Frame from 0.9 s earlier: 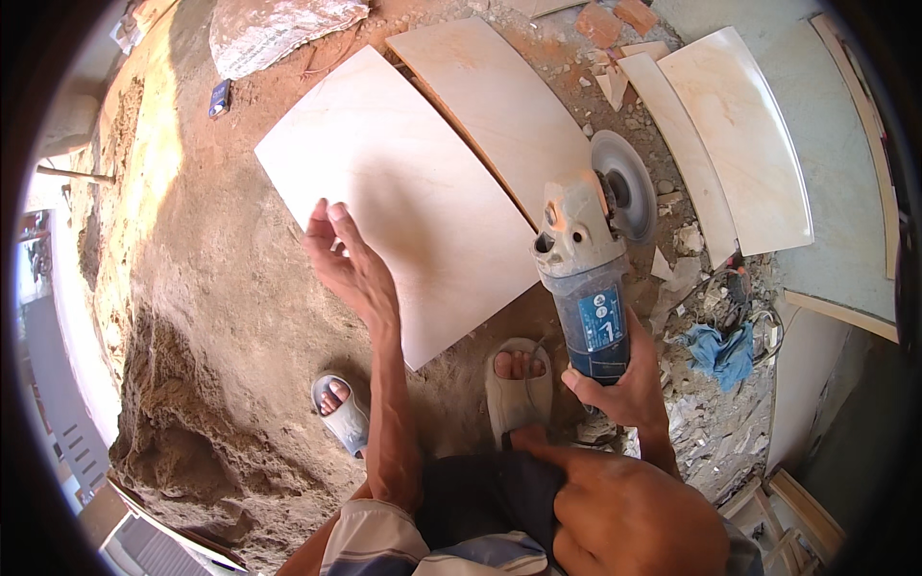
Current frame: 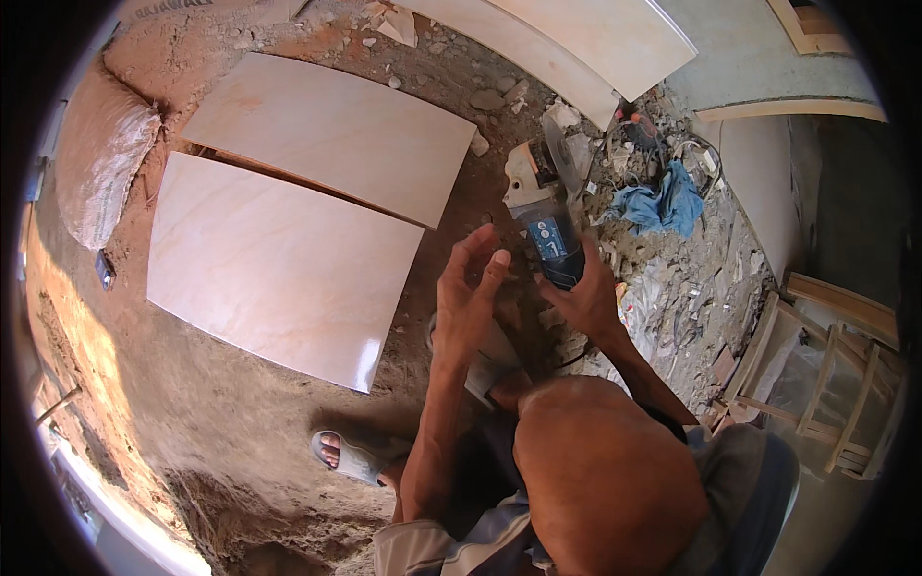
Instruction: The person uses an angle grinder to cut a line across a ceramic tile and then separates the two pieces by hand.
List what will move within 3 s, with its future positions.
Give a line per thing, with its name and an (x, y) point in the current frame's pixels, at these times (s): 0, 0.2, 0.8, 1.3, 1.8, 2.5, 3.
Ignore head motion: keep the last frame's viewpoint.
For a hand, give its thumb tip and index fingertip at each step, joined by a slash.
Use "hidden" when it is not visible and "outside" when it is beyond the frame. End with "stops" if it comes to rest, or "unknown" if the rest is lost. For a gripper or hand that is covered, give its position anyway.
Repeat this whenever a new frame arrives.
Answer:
blue angle grinder: (547, 216) (568, 197) (583, 185) (575, 201) (572, 207) (570, 235) (570, 235)
left hand: (505, 251)/(492, 228) (456, 246)/(447, 229) (544, 324)/(555, 308) (533, 328)/(542, 320) (389, 255)/(400, 248) (384, 226)/(386, 214) (407, 220)/(389, 213)
right hand: (539, 279)/(565, 237) (560, 252)/(588, 217) (575, 241)/(605, 202) (572, 247)/(603, 217) (568, 250)/(597, 224) (369, 92)/(393, 85) (369, 94)/(402, 85)

